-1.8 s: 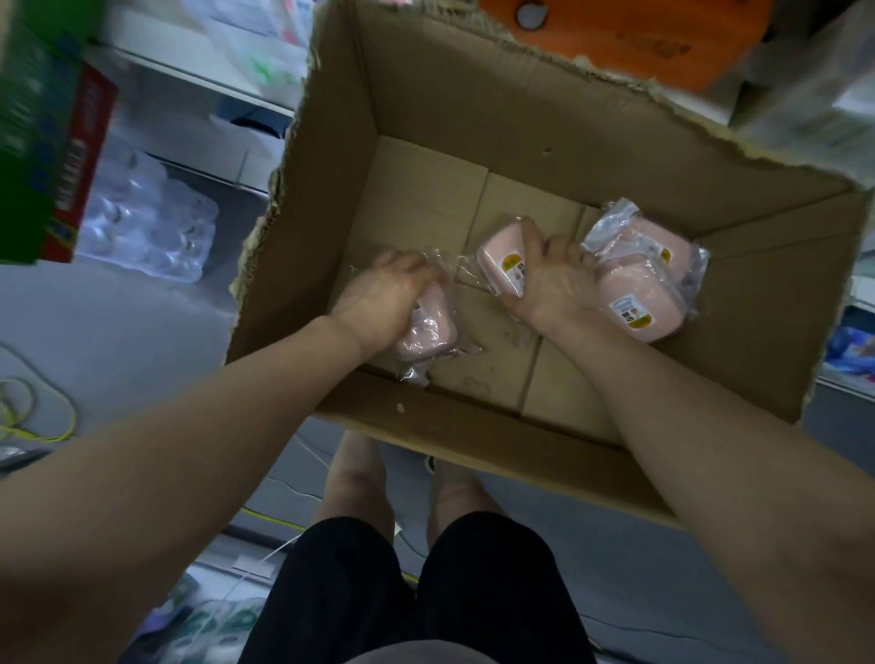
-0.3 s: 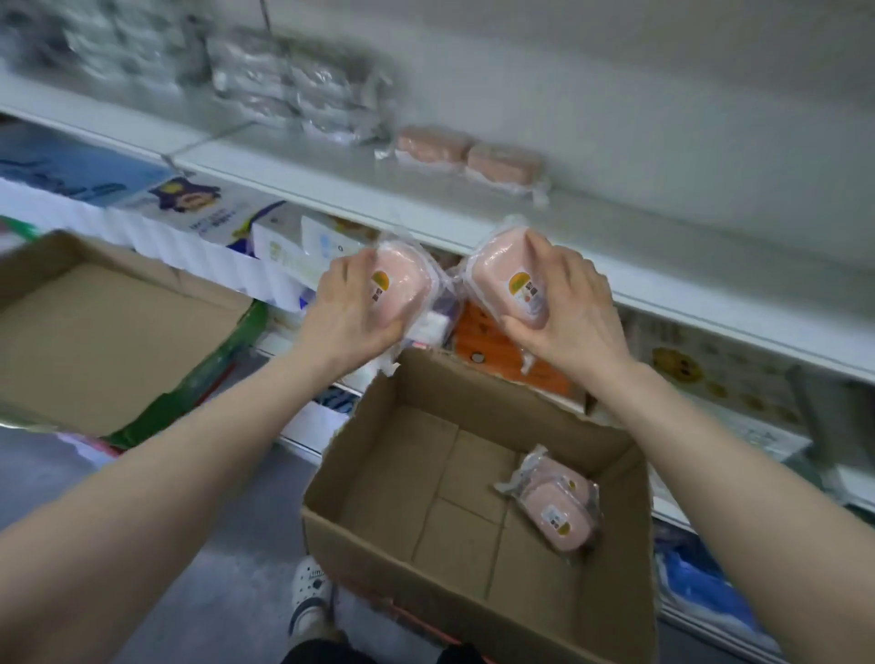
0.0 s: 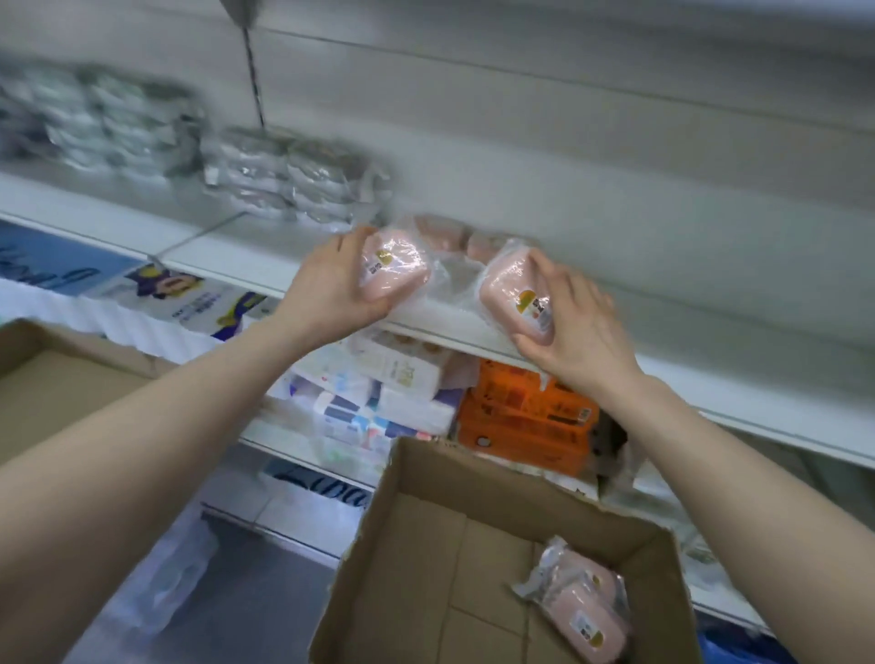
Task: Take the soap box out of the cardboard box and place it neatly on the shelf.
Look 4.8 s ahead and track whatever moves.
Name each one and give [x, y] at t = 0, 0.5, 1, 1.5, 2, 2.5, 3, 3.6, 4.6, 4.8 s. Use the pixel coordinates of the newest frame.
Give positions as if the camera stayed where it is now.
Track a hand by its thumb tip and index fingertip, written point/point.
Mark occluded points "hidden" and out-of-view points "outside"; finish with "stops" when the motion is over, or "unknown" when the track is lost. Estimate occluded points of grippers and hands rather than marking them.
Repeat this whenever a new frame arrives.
pink soap box in plastic wrap: [390, 266] [434, 209] [439, 209] stops
pink soap box in plastic wrap: [518, 296] [534, 248] [499, 225] [501, 226] [505, 234] stops
pink soap box in plastic wrap: [588, 624] [588, 624] [588, 624] [588, 624] [588, 624] [588, 624] [576, 610] outside [551, 625] [548, 629]
pink soap box in plastic wrap: [585, 578] [585, 578] [585, 578] [585, 578] [585, 578] [585, 578] [585, 578] [582, 585] [444, 605] [440, 609]
left hand: [418, 283]/[373, 235] [423, 216]/[442, 188] [433, 227]/[446, 199] [431, 244]/[451, 197] [436, 263]/[457, 223] [530, 401]/[546, 378] [522, 619]/[534, 581] [572, 595]/[583, 551] [422, 628]/[466, 562] [422, 634]/[473, 586]
right hand: [520, 338]/[539, 255] [540, 277]/[544, 217] [513, 245]/[498, 215] [489, 256]/[505, 225] [524, 263]/[532, 224] [623, 436]/[621, 397] [589, 638]/[597, 578] outside/[573, 646] [574, 645]/[539, 584] [565, 648]/[525, 595]

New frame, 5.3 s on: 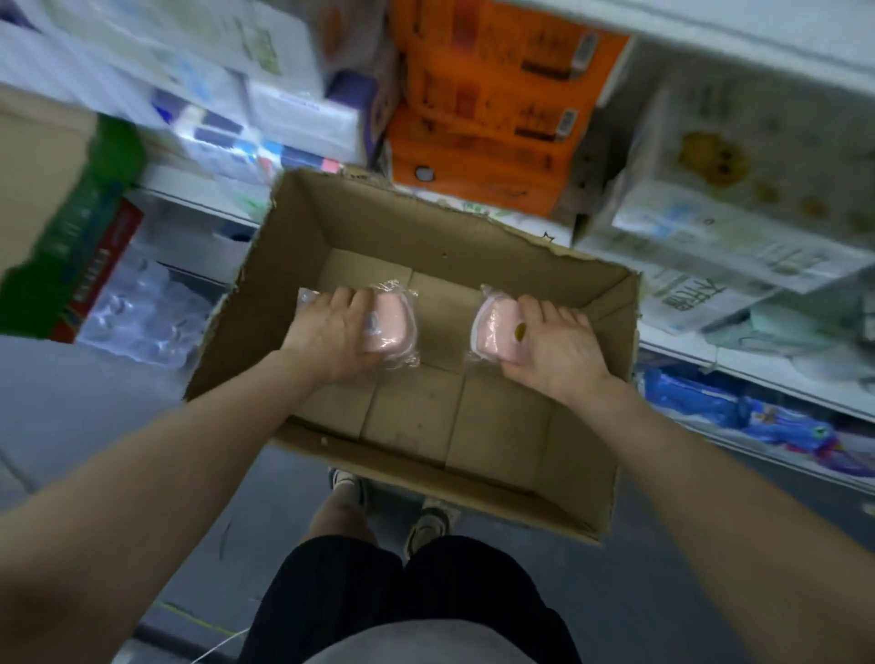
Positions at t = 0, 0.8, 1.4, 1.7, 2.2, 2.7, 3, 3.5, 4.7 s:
pink soap box in plastic wrap: [503, 330] outside outside outside outside outside stops
pink soap box in plastic wrap: [380, 323] outside outside outside outside outside stops
left hand: [393, 355]/[371, 293] outside outside outside outside outside outside outside outside
right hand: [507, 368]/[527, 310] outside outside outside outside outside outside outside outside

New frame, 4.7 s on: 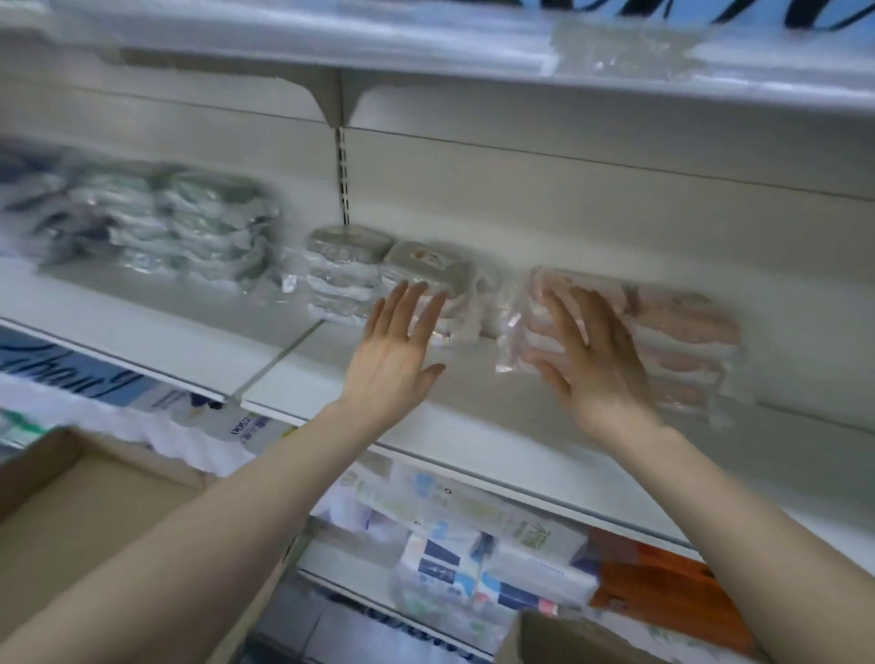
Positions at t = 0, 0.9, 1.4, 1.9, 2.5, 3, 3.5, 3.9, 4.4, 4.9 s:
left hand: [436, 367]/[433, 295] [349, 284]/[316, 229] [349, 297]/[353, 241] [332, 290]/[337, 226] [223, 317]/[218, 258] [84, 281]/[82, 227] [115, 232]/[106, 170] [134, 226]/[125, 170] [139, 228]/[110, 175] [154, 241]/[142, 179]
right hand: [543, 358]/[549, 293] [426, 280]/[458, 254] [402, 303]/[417, 259] [409, 302]/[424, 257] [313, 315]/[321, 260] [160, 302]/[173, 246] [165, 238]/[161, 177] [191, 248]/[191, 192] [190, 239]/[210, 182] [202, 263]/[198, 196]

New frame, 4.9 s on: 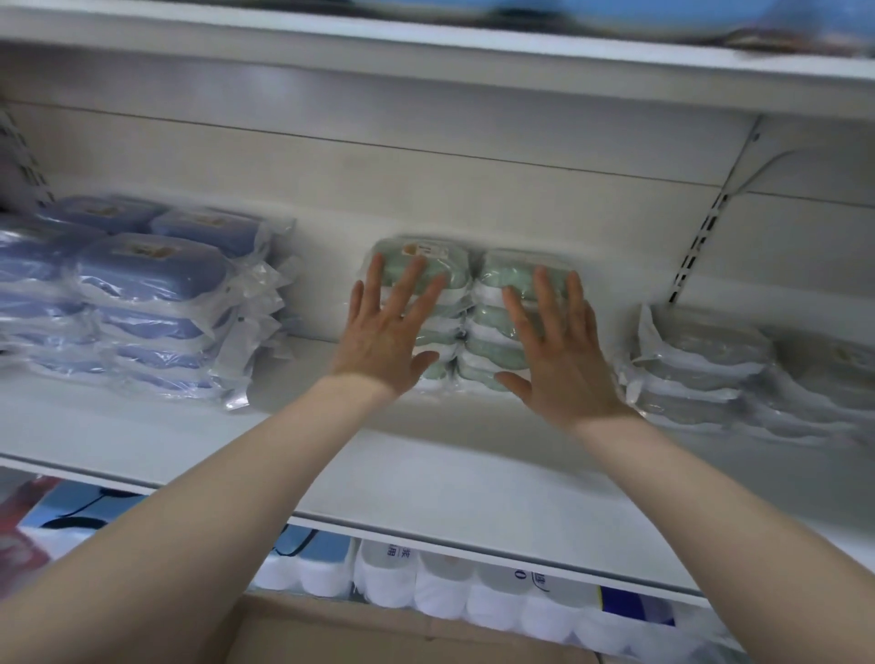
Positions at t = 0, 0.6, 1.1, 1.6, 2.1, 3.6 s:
left hand: [436, 351]/[439, 271] [353, 380]/[361, 295] [48, 340]/outside [66, 311]/[48, 224] [57, 299]/[56, 204] [60, 331]/[34, 261]
right hand: [502, 374]/[515, 289] [495, 351]/[514, 286] [166, 355]/[141, 249] [169, 341]/[171, 252] [85, 271]/[201, 207] [114, 365]/[117, 275]

